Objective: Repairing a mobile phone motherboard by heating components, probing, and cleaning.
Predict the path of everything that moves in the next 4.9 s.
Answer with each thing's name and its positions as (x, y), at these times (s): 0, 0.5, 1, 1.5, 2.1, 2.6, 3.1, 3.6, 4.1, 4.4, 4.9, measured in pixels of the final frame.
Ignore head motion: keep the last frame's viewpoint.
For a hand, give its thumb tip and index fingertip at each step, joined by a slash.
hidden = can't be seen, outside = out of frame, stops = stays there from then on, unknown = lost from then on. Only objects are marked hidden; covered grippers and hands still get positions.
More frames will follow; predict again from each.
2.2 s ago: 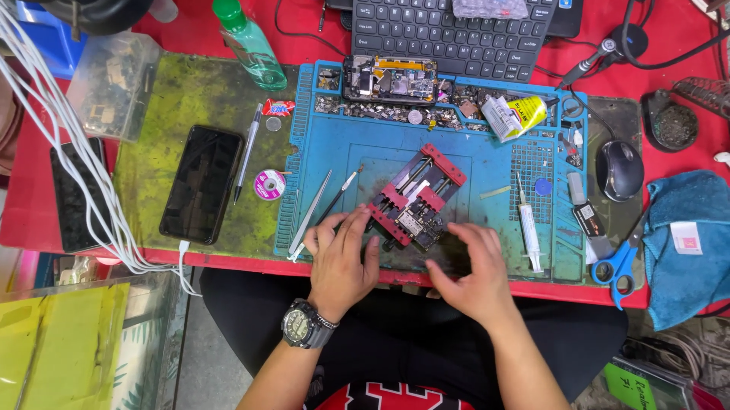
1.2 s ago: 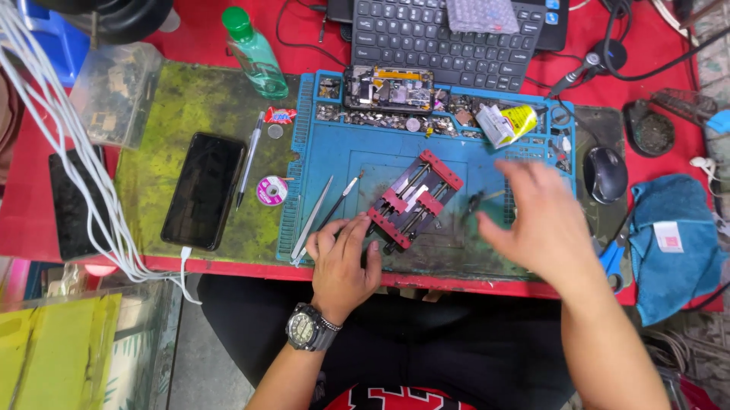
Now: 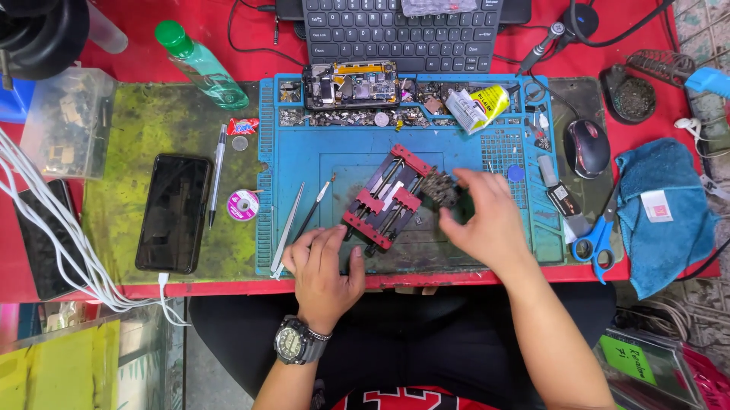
small phone motherboard: (440, 190) (451, 167) stops
blue microfiber cloth: (662, 213) (662, 213) (662, 213) (661, 187) (704, 207) stops
white flux syringe: (500, 216) (500, 216) (500, 216) (500, 216) (500, 216) (546, 216) (551, 217) (540, 210) stops
left hand: (355, 247)/(346, 228) (354, 249)/(345, 231) (356, 248)/(343, 232) (356, 247)/(342, 230) (382, 259)/(344, 221) (380, 252)/(348, 217) (376, 254)/(340, 220) (345, 263)/(344, 257) (165, 100)/(160, 100) (123, 14)/(109, 9) outside
right hand: (445, 210)/(454, 171) (526, 219)/(530, 217) (631, 235)/(657, 221) (642, 221)/(660, 231) (530, 237)/(546, 219) (546, 231)/(554, 228) (550, 227)/(558, 220) (543, 230)/(567, 218) (496, 219)/(497, 216) (486, 218)/(486, 214) (476, 213)/(477, 208)

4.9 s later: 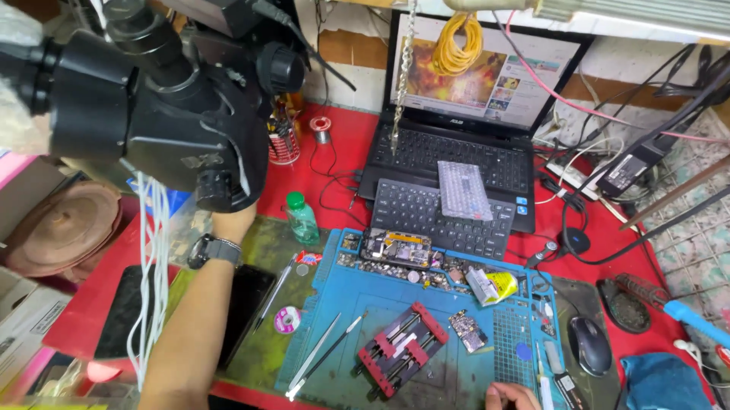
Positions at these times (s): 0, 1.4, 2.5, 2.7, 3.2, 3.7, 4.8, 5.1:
clear spray bottle with black nozzle: hidden hidden outside outside outside (436, 398) (444, 372) (450, 377)
left hand: (288, 175)/(282, 166) (264, 170)/(254, 167) outside/(377, 364) outside/(368, 350) stops
right hand: (491, 389)/(492, 385) (491, 393)/(491, 392) outside outside/(476, 396) outside/(477, 371) outside/(415, 377) (434, 403)/(434, 356) (433, 409)/(435, 350)

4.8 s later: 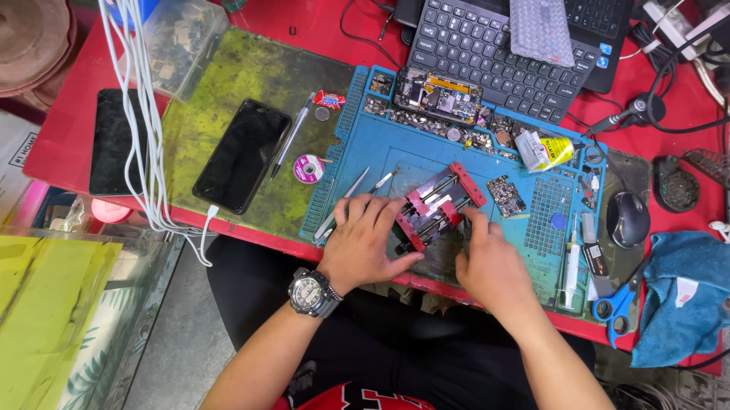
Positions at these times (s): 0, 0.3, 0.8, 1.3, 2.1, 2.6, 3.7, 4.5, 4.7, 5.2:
blue microfiber cloth: (682, 296) (682, 296) (682, 296) (682, 296) (682, 296) (682, 296) (680, 271) (685, 352) (604, 339) (504, 327)
clear spray bottle with black nozzle: (465, 230) (476, 236) (544, 257) (534, 257) (547, 257) (565, 260) (260, 50) (275, 52) stops
left hand: (420, 257)/(404, 200) (419, 261)/(402, 200) (425, 260)/(406, 204) (426, 267)/(403, 223) (421, 264)/(410, 257) (398, 263)/(403, 257) (275, 48)/(250, 43) (342, 188)/(314, 158) (458, 296)/(461, 262) (494, 305)/(486, 287)
right hand: (463, 255)/(467, 213) (465, 260)/(475, 206) (515, 246)/(577, 233) (504, 246)/(538, 232) (514, 245)/(538, 240) (525, 261)/(565, 243) (686, 288)/outside (711, 376)/outside (651, 378)/(650, 344) (555, 331)/(526, 291)

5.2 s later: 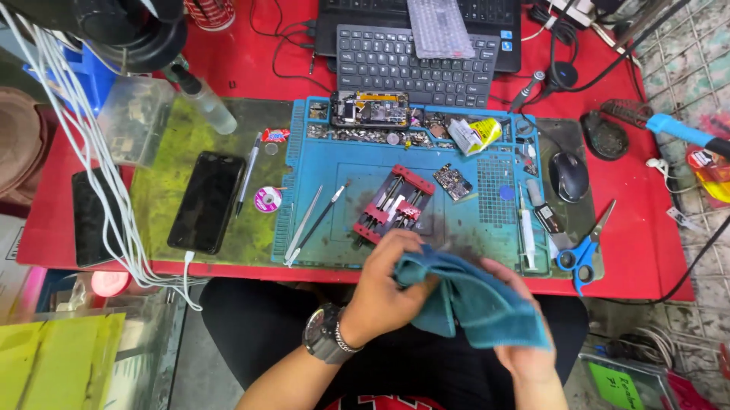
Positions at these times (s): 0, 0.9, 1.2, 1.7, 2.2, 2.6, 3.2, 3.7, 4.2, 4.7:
blue microfiber cloth: (470, 298) (470, 284) (470, 305) (462, 334) (445, 339) (442, 341) (456, 339) (456, 338) (447, 341) (447, 342)
left hand: (436, 274)/(423, 260) (468, 355)/(472, 315) (472, 370)/(468, 339) (419, 282)/(421, 282) (431, 308)/(429, 315) (436, 297)/(435, 299) (426, 308)/(424, 305) (432, 323)/(435, 315) (430, 324)/(432, 316) (426, 308)/(428, 316)
right hand: (514, 290)/(487, 262) (471, 281)/(479, 240) (480, 267)/(464, 253) (451, 311)/(425, 288) (438, 340)/(422, 329) (436, 306)/(434, 332) (455, 320)/(447, 316) (453, 329)/(449, 312) (435, 328)/(433, 305) (441, 323)/(422, 326)

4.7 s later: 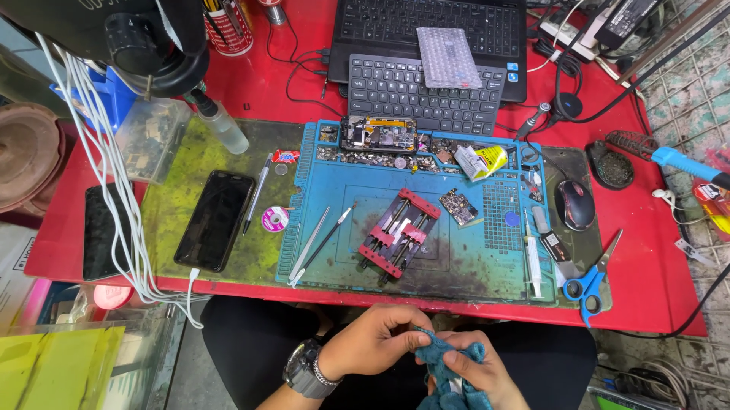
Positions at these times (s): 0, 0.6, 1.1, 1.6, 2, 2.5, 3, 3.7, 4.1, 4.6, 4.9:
blue microfiber cloth: (452, 371) (451, 308) (443, 310) (451, 307) (459, 306) (467, 294) (465, 292) (453, 311) (453, 313) (449, 320) (426, 327)
left hand: (431, 335)/(432, 343) (400, 284)/(371, 244) (389, 283)/(373, 247) (390, 284)/(372, 249) (393, 289)/(373, 249) (383, 290)/(373, 249) stops
right hand: (445, 350)/(426, 352) (447, 289)/(436, 267) (417, 295)/(400, 266) (430, 307)/(405, 268) (461, 295)/(435, 252) (446, 268)/(429, 237) (432, 268)/(417, 228) (417, 305)/(397, 263) (419, 318)/(394, 269) (421, 305)/(403, 257) (418, 297)/(403, 261)

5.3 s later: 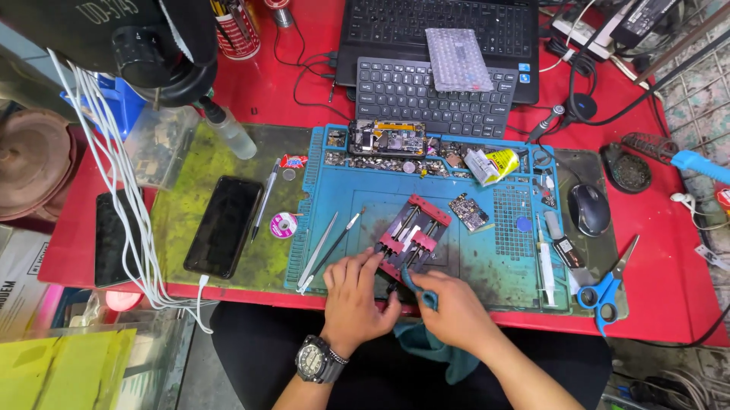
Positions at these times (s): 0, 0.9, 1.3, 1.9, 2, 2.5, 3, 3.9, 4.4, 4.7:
blue microfiber cloth: (439, 342) (438, 331) (430, 329) (436, 330) (456, 307) (464, 313) (455, 330) (460, 327) (452, 332) (455, 332)
right hand: (429, 299)/(413, 272) (438, 276)/(429, 264) (422, 309)/(408, 277) (413, 311)/(399, 268) (411, 320)/(395, 274) (427, 326)/(398, 286) (443, 321)/(423, 277) (453, 309)/(433, 267) (438, 295)/(417, 255) (444, 297)/(427, 257)

